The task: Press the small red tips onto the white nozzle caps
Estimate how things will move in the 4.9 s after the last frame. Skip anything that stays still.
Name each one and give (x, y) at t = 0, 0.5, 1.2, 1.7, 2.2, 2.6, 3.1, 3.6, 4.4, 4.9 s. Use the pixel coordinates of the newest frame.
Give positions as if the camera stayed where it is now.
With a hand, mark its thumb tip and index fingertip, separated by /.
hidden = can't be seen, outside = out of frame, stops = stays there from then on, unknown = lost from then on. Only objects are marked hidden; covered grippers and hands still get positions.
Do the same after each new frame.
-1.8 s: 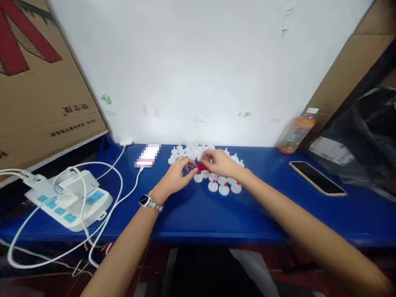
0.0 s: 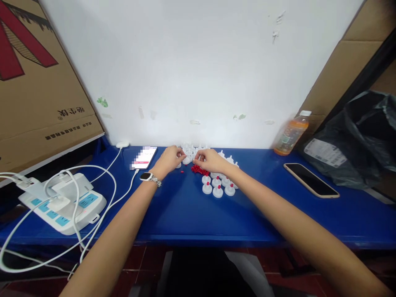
white nozzle cap with red tip: (207, 188) (207, 188) (207, 188) (207, 188) (207, 188) (207, 188) (218, 186) hidden hidden hidden
left hand: (185, 155)/(184, 157) (178, 155)/(178, 155) (180, 153)/(180, 154) (180, 153)/(181, 155) (191, 163)/(190, 165) (197, 182)/(194, 180) (215, 191)/(205, 181) (224, 179)/(218, 181) (221, 164)/(214, 171) (211, 166)/(211, 161)
right hand: (195, 161)/(196, 162) (187, 164)/(188, 165) (189, 161)/(187, 160) (190, 164)/(191, 166) (201, 182)/(205, 178) (199, 171)/(199, 173) (224, 172)/(228, 172) (224, 167)/(225, 168) (232, 154)/(232, 155) (210, 158)/(209, 160)

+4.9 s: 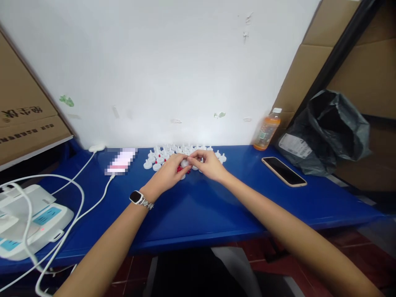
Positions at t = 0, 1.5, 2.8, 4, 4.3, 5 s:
white nozzle cap: (184, 163) (173, 174) (180, 183) (180, 188) stops
left hand: (191, 167)/(191, 161) (179, 176)/(179, 175) (189, 187)/(191, 185) (179, 175)/(180, 168) (179, 174)/(179, 168) (180, 176)/(182, 160)
right hand: (189, 158)/(188, 161) (176, 168)/(177, 168) (194, 157)/(193, 156) (189, 173)/(189, 172) (187, 172)/(188, 173) (178, 168)/(185, 167)

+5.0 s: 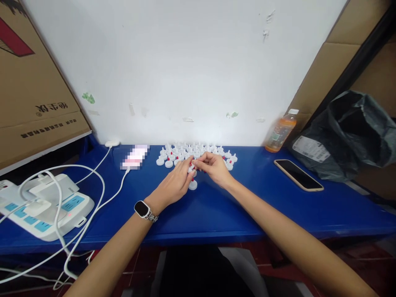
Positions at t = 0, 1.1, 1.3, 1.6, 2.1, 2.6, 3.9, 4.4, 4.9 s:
white nozzle cap: (191, 168) (201, 175) stops
white nozzle cap: hidden hidden (198, 156) (198, 154) (194, 160) (195, 165) (196, 164) (212, 168) (223, 165)
left hand: (194, 173)/(196, 158) (190, 168)/(192, 166) (191, 168)/(192, 166) (191, 168)/(191, 166) (198, 162)/(197, 159) (199, 168)/(199, 165) (199, 167)/(195, 147) (202, 168)/(202, 157) (205, 156)/(204, 160)
right hand: (193, 164)/(199, 164) (198, 151)/(196, 151) (200, 150)/(198, 151) (199, 151)/(199, 154) (206, 163)/(203, 165) (205, 167)/(205, 169) (199, 156)/(201, 164) (211, 165)/(212, 164) (219, 151)/(217, 152)

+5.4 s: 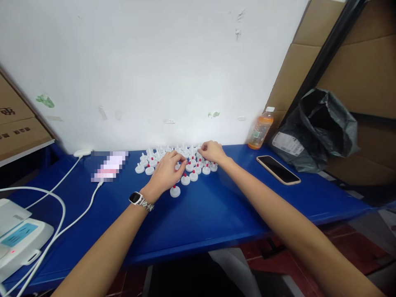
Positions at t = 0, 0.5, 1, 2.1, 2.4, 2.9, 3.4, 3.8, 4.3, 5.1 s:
white nozzle cap: hidden (183, 159) (170, 166) (174, 165) (174, 166) (176, 167) (176, 164) stops
left hand: (186, 163)/(186, 166) (188, 165)/(187, 154) (176, 168)/(175, 166) (180, 170)/(179, 170) (178, 169)/(178, 171) (180, 171)/(178, 170) (180, 168)/(179, 167) (179, 167)/(178, 167) (180, 168)/(178, 168) (181, 168)/(177, 154)
right hand: (200, 151)/(202, 153) (186, 155)/(188, 155) (182, 172)/(185, 173) (175, 158)/(179, 162) (173, 160)/(177, 163) (177, 163)/(176, 164) (179, 157)/(178, 158) (179, 157)/(180, 159) (177, 157)/(183, 160) (179, 155)/(187, 156)

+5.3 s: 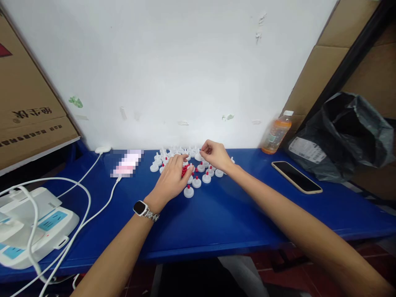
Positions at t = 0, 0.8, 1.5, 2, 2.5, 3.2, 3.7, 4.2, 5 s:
white nozzle cap: hidden (194, 153) (187, 166) (190, 165) (190, 166) (191, 167) (193, 152) (194, 158) hidden
left hand: (194, 168)/(191, 159) (191, 166)/(190, 159) (192, 169)/(191, 170) (193, 169)/(192, 171) (195, 170)/(193, 171) (196, 170)/(193, 150) (190, 167)/(185, 151) (191, 168)/(190, 164) (199, 163)/(199, 163)
right hand: (201, 153)/(202, 153) (198, 148)/(197, 149) (198, 170)/(200, 171) (194, 155)/(195, 156) (192, 157)/(195, 160) (198, 151)/(200, 167) (195, 147)/(200, 149) (194, 153)/(194, 153) (211, 152)/(211, 152)

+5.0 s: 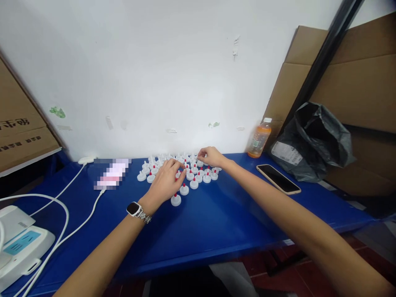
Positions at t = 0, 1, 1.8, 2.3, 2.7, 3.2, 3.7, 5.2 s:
white nozzle cap: (200, 163) (174, 172) (179, 173) (182, 172) (180, 173) (192, 161) (187, 164) hidden
left hand: (186, 171)/(186, 170) (177, 175)/(178, 170) (182, 177)/(183, 174) (184, 178)/(186, 173) (184, 176)/(180, 153) (182, 175)/(182, 166) (181, 175)/(182, 171) (183, 177)/(183, 170)
right hand: (198, 158)/(198, 159) (185, 176)/(186, 175) (183, 167)/(184, 168) (181, 165)/(187, 168) (176, 163)/(183, 169) (195, 157)/(193, 156) (188, 159)/(189, 158) (191, 173)/(191, 171)

